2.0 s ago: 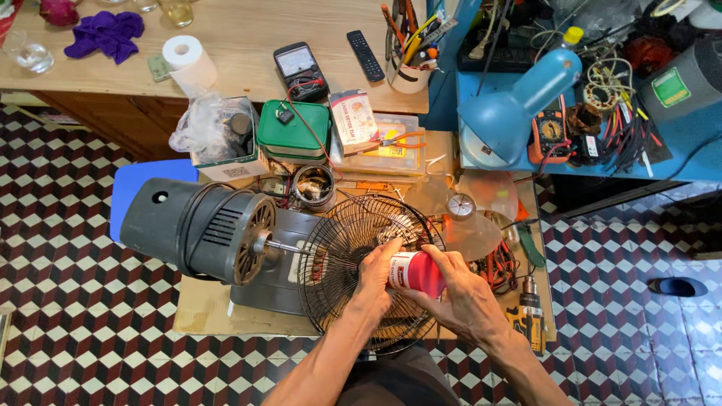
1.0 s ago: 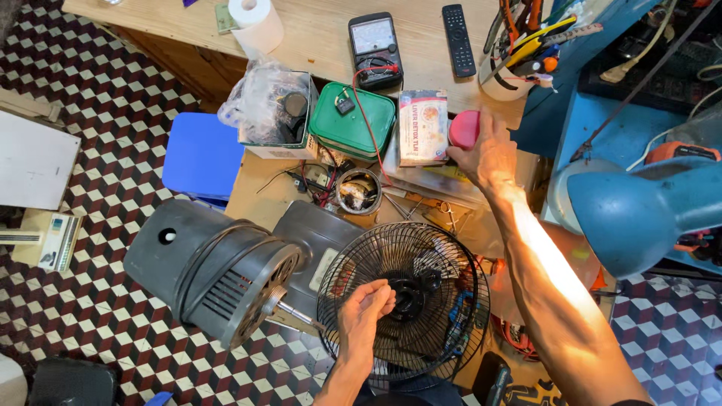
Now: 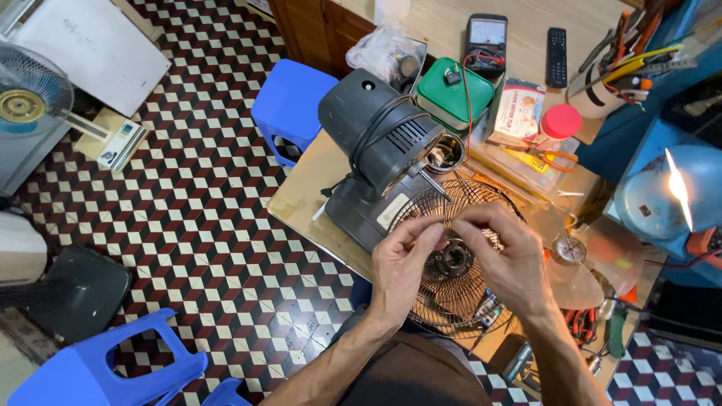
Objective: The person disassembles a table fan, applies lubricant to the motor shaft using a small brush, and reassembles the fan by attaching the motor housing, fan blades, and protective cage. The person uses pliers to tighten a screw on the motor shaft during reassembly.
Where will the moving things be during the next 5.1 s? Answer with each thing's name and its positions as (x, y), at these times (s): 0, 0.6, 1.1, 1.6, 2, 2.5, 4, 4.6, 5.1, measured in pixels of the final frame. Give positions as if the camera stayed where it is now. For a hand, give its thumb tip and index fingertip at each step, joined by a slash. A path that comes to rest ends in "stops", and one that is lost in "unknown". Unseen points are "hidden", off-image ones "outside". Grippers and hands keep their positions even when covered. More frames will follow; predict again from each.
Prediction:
red and black needle-nose pliers: hidden hidden hidden hidden hidden hidden (628, 320) (618, 357) (485, 298)
left hand: (434, 230)/(440, 216) (446, 197)/(459, 190) (452, 196)/(460, 194) (440, 196)/(445, 190) (425, 186)/(437, 184) (425, 186)/(437, 184) (411, 177)/(418, 172) (401, 181)/(407, 177) (413, 192)/(423, 185)
right hand: (463, 229)/(465, 220) (454, 173)/(451, 164) (451, 178)/(447, 168) (456, 181)/(452, 169) (453, 182)/(448, 170) (453, 185)/(447, 172) (618, 320)/(639, 322) (626, 346)/(616, 344) (474, 313)/(456, 299)

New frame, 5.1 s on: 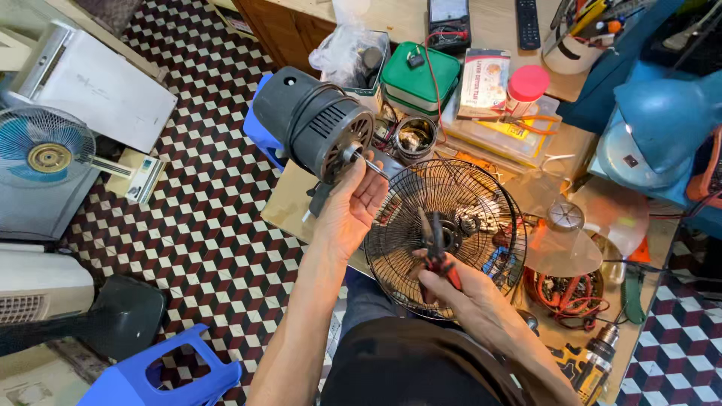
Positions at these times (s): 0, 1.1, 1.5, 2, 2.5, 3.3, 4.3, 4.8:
red and black needle-nose pliers: (437, 257) (383, 212) (382, 210) (390, 211) (391, 209) (388, 210) (394, 210) (395, 212)
right hand: (423, 272)/(412, 262) (366, 222)/(387, 249) (364, 218)/(382, 246) (372, 216)/(387, 249) (374, 220)/(394, 251) (369, 216)/(387, 251) (373, 219)/(395, 253) (376, 220)/(400, 258)

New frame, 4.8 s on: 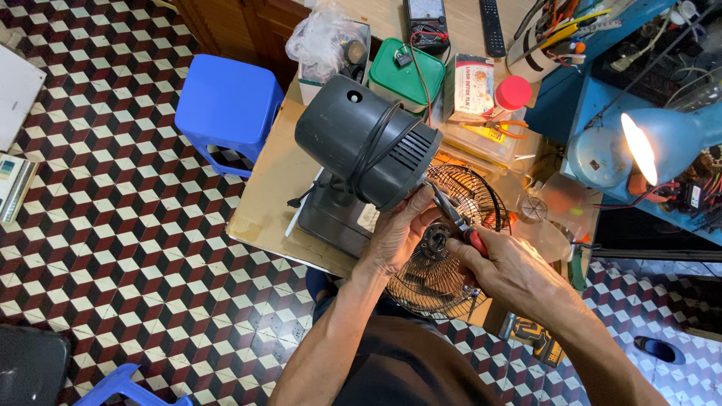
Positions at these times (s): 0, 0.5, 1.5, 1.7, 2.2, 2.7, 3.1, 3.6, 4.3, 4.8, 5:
red and black needle-nose pliers: (466, 230) (465, 230) (459, 231) (462, 232) (463, 232) (462, 232) (456, 229) (480, 246) (512, 216) (503, 204) (504, 202)
right hand: (451, 242)/(476, 275) (447, 243)/(478, 274) (446, 242)/(466, 271) (445, 243)/(476, 275) (445, 241)/(472, 272) (444, 240)/(467, 270) (443, 240)/(460, 247) (465, 258)/(488, 286) (496, 231)/(508, 254) (497, 225)/(532, 222) (499, 222)/(524, 230)

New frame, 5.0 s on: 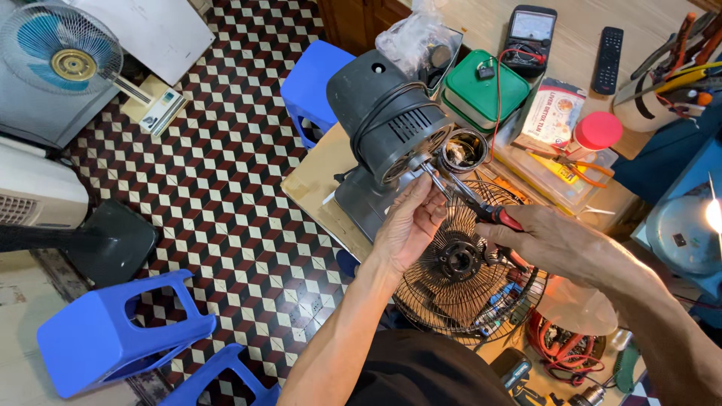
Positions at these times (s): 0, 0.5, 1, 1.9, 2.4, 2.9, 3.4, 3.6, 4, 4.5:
red and black needle-nose pliers: (494, 214) (492, 211) (490, 218) (499, 208) (495, 237) (489, 230) (488, 228) (486, 226) (486, 229) (480, 241)
left hand: (423, 180)/(430, 178) (424, 185)/(430, 180) (431, 186)/(443, 183) (436, 191)/(448, 188) (435, 192)/(450, 187) (437, 192)/(450, 186) (436, 193)/(451, 187) (435, 192)/(448, 188) (437, 195)/(451, 187) (432, 209)/(446, 205)
right hand: (478, 228)/(508, 252) (476, 228)/(520, 242) (462, 218)/(468, 184) (473, 216)/(470, 196) (482, 253)/(507, 270) (476, 247)/(488, 261) (472, 243)/(490, 270) (471, 243)/(487, 268) (467, 244)/(492, 275) (464, 252)/(479, 272)

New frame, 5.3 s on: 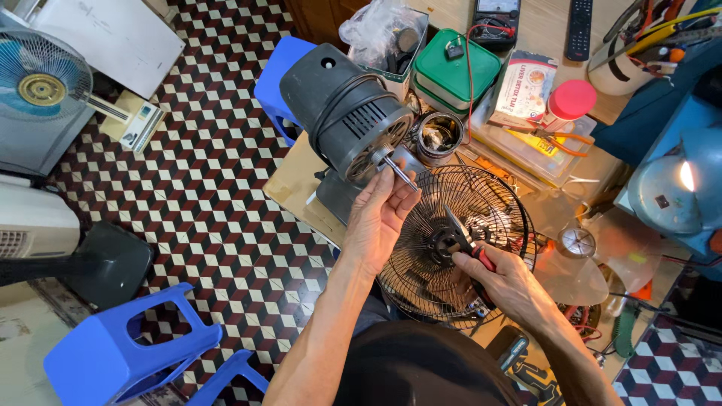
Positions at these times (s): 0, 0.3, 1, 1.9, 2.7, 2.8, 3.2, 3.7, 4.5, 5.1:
red and black needle-nose pliers: (473, 249) (492, 267) (576, 334) hidden hidden hidden hidden hidden hidden hidden
black wire rear fan guard with open hub: (449, 242) (449, 242) (449, 242) (449, 242) (447, 231) (440, 234) (449, 233) (502, 237) (369, 194) (332, 151)
black plastic locking ring nut: hidden hidden (519, 213) (490, 210) (551, 279) (550, 277) (549, 269) (721, 282) (625, 237) hidden
left hand: (384, 173)/(401, 166) (367, 168)/(385, 158) (383, 144)/(391, 137) (379, 192)/(376, 180) (369, 227)/(360, 218) (369, 225)/(365, 220) (365, 224)/(368, 224) (412, 238)/(383, 192) (240, 224)/(259, 205) (233, 220)/(249, 200)
right hand: (459, 257)/(460, 278) (483, 271)/(480, 294) (566, 327)/(573, 338) (467, 227)/(486, 210) (551, 263)/(533, 268) (531, 263)/(532, 273) (523, 265)/(526, 265) (647, 265)/(653, 262) (668, 159)/(602, 158) (449, 136)/(444, 124)

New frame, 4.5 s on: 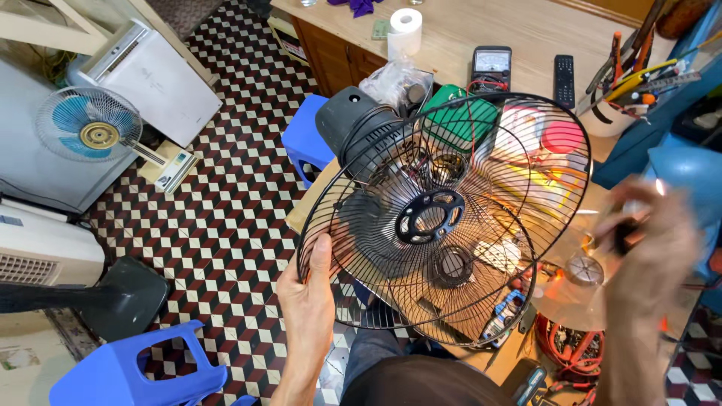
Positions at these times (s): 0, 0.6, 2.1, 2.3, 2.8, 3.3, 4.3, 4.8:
black wire rear fan guard with open hub: (430, 218) (394, 188) (383, 175) (385, 175) (382, 174) (390, 173) (383, 165) (381, 168)
black plastic locking ring nut: (626, 236) hidden hidden hidden hidden (475, 254) (411, 193) (394, 183)
left hand: (323, 244)/(334, 232) (318, 241)/(326, 228) (320, 221)/(314, 200) (323, 219)/(315, 196) (323, 220)/(315, 194) (329, 218)/(321, 189) stops
right hand: (673, 191)/(621, 194) (486, 180)/(481, 171) (450, 182)/(454, 173) (448, 183)/(449, 180) (440, 181)/(446, 183) (474, 234)/(463, 235) (388, 198)/(414, 166) (376, 195)/(399, 159)

